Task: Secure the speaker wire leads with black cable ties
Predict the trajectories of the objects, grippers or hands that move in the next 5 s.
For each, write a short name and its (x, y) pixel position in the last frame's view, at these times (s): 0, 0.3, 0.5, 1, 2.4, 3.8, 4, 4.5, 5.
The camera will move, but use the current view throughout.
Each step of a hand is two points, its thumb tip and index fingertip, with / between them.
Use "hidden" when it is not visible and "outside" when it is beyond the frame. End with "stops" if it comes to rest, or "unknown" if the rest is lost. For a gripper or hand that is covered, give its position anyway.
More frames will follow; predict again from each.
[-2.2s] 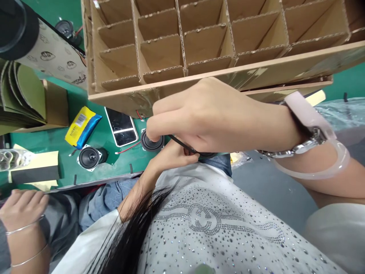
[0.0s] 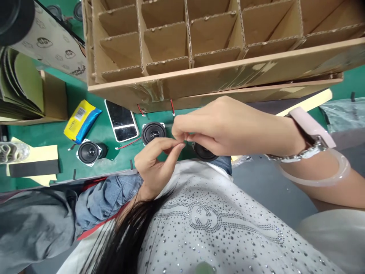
left hand: (183, 143)/(184, 146) (175, 157)/(175, 157) (168, 180)/(175, 164) (107, 180)/(111, 181) (100, 169)/(106, 168) (199, 153)/(194, 141) (196, 150)/(193, 139) (201, 149)/(193, 143) (207, 153)/(192, 143)
right hand: (192, 135)/(186, 140) (203, 134)/(198, 139) (201, 127)/(198, 130) (199, 131)/(188, 131) (187, 134)/(179, 138) (191, 134)/(188, 136) (196, 132)/(193, 133) (194, 134)/(193, 134) (191, 142)/(190, 146)

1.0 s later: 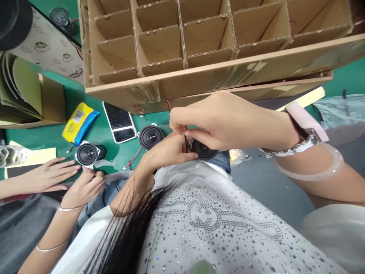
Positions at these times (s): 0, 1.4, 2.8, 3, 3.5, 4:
small black speaker: (204, 147) (198, 148) (201, 146) (201, 145) (201, 145) (196, 149)
left hand: (106, 182)/(110, 183) (98, 170)/(105, 169) (196, 153)/(191, 141) (193, 150)/(190, 139) (198, 148)/(191, 142) (204, 152)/(190, 142)
right hand: (195, 130)/(184, 131) (183, 134)/(175, 138) (188, 134)/(184, 136) (193, 132)/(190, 132) (191, 133)/(190, 133) (188, 141)/(186, 145)

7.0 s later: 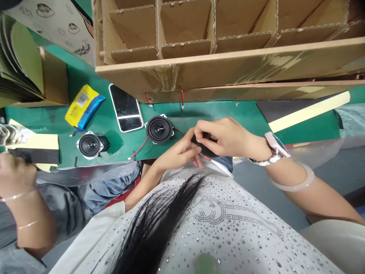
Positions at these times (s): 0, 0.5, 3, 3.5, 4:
left hand: (205, 149)/(206, 140) (200, 143)/(197, 137) outside unknown
right hand: (201, 138)/(202, 137) (221, 130)/(222, 131) unknown

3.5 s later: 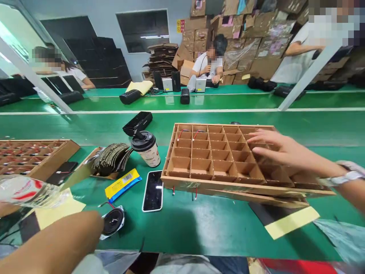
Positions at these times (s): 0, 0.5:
right hand: (251, 151)/(246, 144) (192, 134)/(193, 131)

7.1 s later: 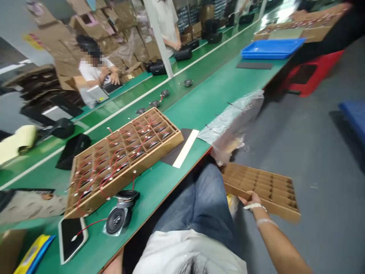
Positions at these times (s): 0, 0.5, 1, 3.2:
cardboard divider tray: hidden (263, 185) (236, 161) hidden

